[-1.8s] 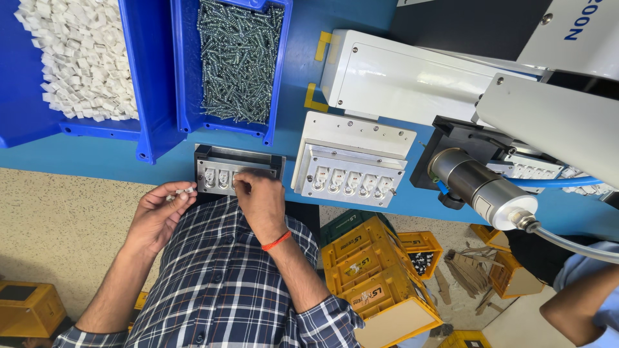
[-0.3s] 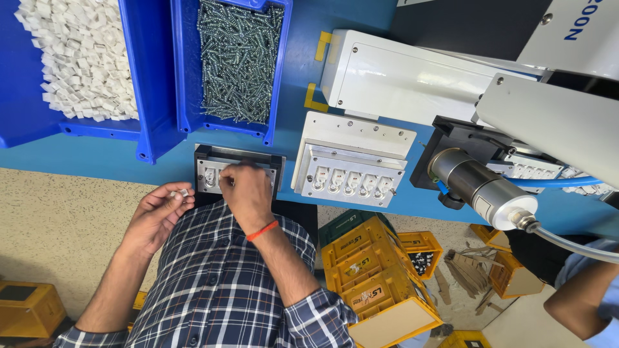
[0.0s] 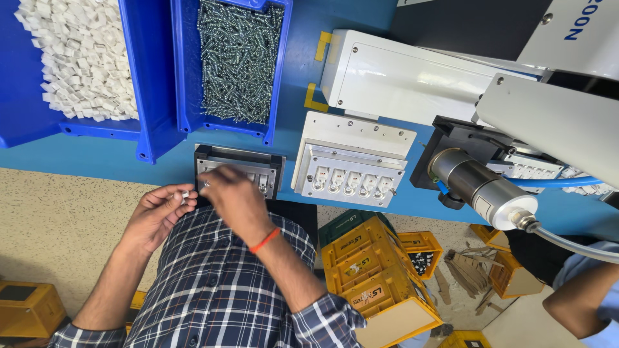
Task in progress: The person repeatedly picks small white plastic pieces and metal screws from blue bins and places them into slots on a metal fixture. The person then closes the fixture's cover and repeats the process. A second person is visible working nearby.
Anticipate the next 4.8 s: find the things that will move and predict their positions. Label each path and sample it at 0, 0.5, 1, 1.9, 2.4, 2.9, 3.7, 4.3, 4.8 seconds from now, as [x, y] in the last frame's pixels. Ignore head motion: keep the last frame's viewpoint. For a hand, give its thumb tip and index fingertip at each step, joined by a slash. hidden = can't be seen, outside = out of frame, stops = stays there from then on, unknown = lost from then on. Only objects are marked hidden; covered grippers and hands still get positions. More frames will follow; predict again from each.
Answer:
metal five-slot fixture plate: [237, 178] [237, 178] [237, 178] [237, 178] [237, 178] [237, 178] [230, 194] [462, 212] hidden
metal five-slot fixture plate: [351, 180] [351, 180] [351, 180] [351, 180] [351, 180] [351, 180] [351, 180] [357, 183] [358, 207]
metal five-slot fixture plate: [530, 168] [530, 168] [530, 168] [530, 168] [530, 168] [530, 168] [530, 168] [530, 168] [472, 178]
handful of small white plastic pieces: [185, 197] [113, 164] hidden hidden hidden hidden hidden hidden hidden
bunch of assembled white switch parts: hidden hidden hidden [195, 185] [194, 186] [157, 173] [26, 174] hidden hidden
left hand: [178, 197]/[188, 188] [95, 162]/[114, 152] [123, 174]/[124, 172] [217, 203]/[213, 182] [190, 191]/[197, 180] [132, 170]/[150, 170] outside [339, 183]/[357, 154] [329, 202]/[339, 188]
right hand: [202, 194]/[201, 179] [215, 186]/[211, 179] [209, 176]/[207, 173] [249, 194]/[255, 180] [260, 188]/[258, 176] [148, 197]/[132, 180] [245, 193]/[236, 174] [467, 216]/[481, 205] [476, 183]/[478, 173]

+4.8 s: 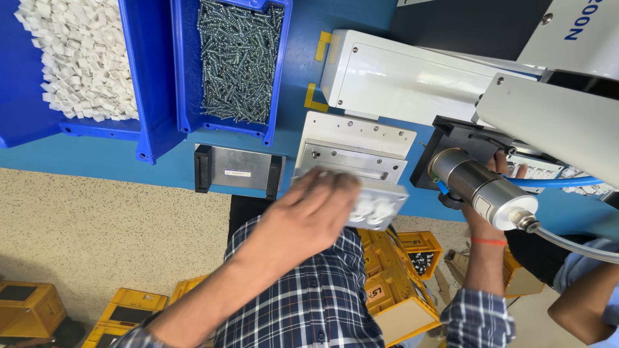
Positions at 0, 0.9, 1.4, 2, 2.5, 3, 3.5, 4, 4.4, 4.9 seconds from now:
metal five-slot fixture plate: [356, 203] [240, 181] stops
metal five-slot fixture plate: [483, 173] [356, 195] [351, 184] [352, 178] stops
handful of metal screws: hidden hidden hidden hidden hidden [246, 90] [229, 93] [230, 131] [224, 189] [197, 201]
left hand: [327, 198]/[337, 184] [239, 200]/[239, 162] [284, 210]/[313, 197] [287, 226]/[281, 203] [255, 140]/[244, 110] [245, 98]/[250, 80] [211, 85]/[227, 77] [219, 133]/[234, 121] [193, 193]/[195, 203] [172, 195]/[172, 199]
right hand: [473, 180]/[476, 169] [358, 211]/[369, 172] [346, 214]/[372, 164] [492, 113]/[518, 102] [478, 130]/[482, 134] [374, 218]/[382, 210] [340, 217]/[341, 210] [268, 229]/[276, 214] [239, 204]/[247, 175] [210, 224]/[206, 213]

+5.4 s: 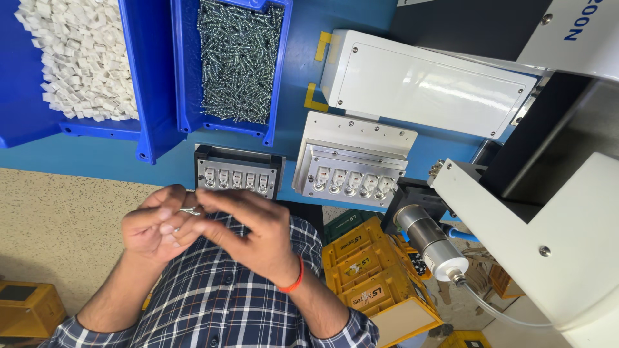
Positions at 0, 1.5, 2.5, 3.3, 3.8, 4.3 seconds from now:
handful of metal screws: [190, 211] [191, 192] [192, 193] [233, 207] [211, 200] [215, 202]
left hand: [165, 209]/[163, 216] [188, 193]/[197, 195] [189, 194]/[198, 196] [234, 213]/[240, 216] [210, 207]/[216, 194] [209, 199]/[220, 193]
right hand: [204, 220]/[205, 191] [254, 195]/[256, 191] [264, 195]/[268, 191] [241, 214]/[243, 205] [253, 195]/[251, 187] [227, 213]/[224, 204]

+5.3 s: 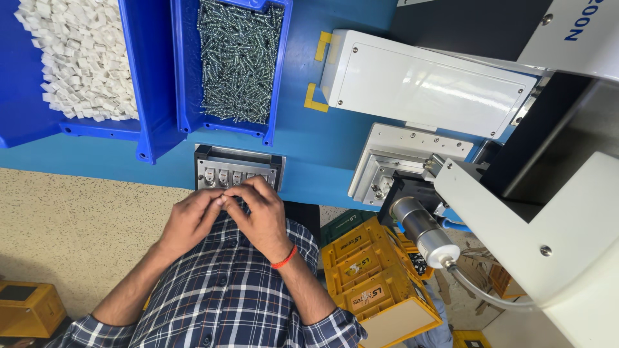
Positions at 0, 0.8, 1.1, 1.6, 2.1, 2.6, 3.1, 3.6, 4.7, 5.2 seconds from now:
handful of metal screws: [221, 197] [214, 196] [191, 179] [210, 196] [210, 198] [184, 196] [186, 205] hidden hidden hidden
left hand: [221, 203]/[223, 195] [213, 200]/[222, 205] [191, 183]/[201, 184] [207, 198]/[217, 198] [208, 198]/[219, 195] [179, 193]/[189, 191] [192, 208]/[198, 209] [167, 186]/[179, 191] [143, 94]/[110, 58] [70, 58]/[91, 55]
right hand: [222, 201]/[229, 193] [218, 209]/[218, 200] [232, 200]/[233, 192] [231, 195]/[226, 185] [216, 204]/[219, 196] [225, 188]/[225, 180] [199, 215]/[188, 204] [208, 194]/[212, 189] [253, 219]/[259, 212] [257, 221]/[262, 213]

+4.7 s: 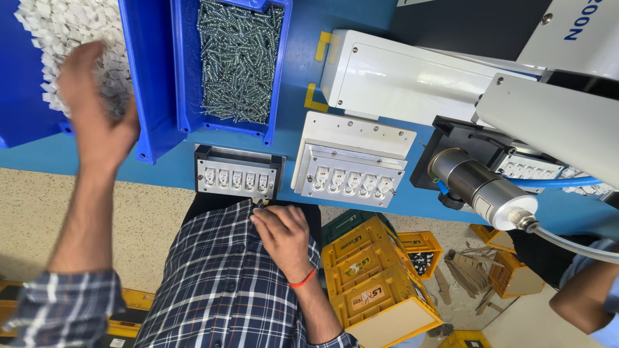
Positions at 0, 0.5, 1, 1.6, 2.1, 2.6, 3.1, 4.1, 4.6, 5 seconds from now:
handful of small white plastic pieces: hidden [91, 74] [74, 89] [212, 218] [199, 198] [202, 204] [216, 201] [205, 200] [212, 197] [216, 196]
left hand: [140, 94]/[107, 58] [67, 58]/[88, 55] [65, 78]/[76, 85] [224, 224]/[229, 222] [200, 198]/[212, 193] [205, 202]/[211, 198] [227, 201]/[233, 197] [201, 191]/[218, 185] [207, 192]/[222, 181] [212, 192]/[228, 181]
right hand: [251, 219]/[257, 212] [255, 221]/[259, 214] [241, 229]/[248, 217] [234, 225]/[234, 215] [263, 190]/[263, 183] [262, 184]/[263, 178] [236, 209]/[235, 197] [252, 185]/[251, 178] [220, 204]/[224, 191] [229, 195]/[228, 186]

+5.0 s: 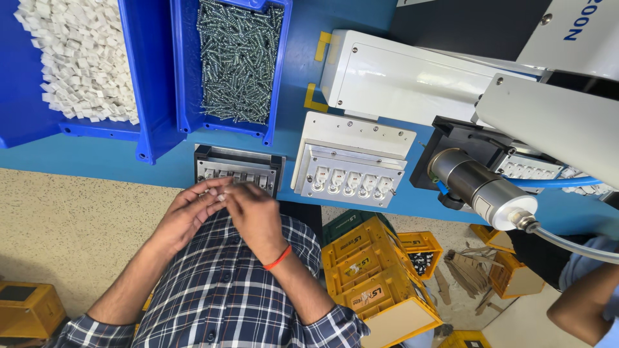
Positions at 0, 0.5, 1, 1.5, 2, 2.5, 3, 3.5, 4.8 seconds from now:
handful of small white plastic pieces: [217, 194] [192, 196] [193, 198] [191, 197] [190, 199] [185, 196] [173, 197] [87, 133] hidden
left hand: [213, 191]/[228, 180] [183, 186]/[200, 191] [191, 192]/[202, 189] [202, 198]/[206, 197] [183, 193]/[202, 186] [180, 193]/[191, 188] [184, 204]/[184, 202] [65, 146]/[73, 120] [180, 191]/[178, 171]
right hand: [230, 194]/[229, 185] [236, 182]/[236, 176] [239, 179]/[237, 178] [212, 201]/[206, 196] [228, 183]/[226, 178] [225, 177]/[222, 173] [189, 210]/[184, 198] [209, 180]/[206, 176] [223, 186]/[223, 174]

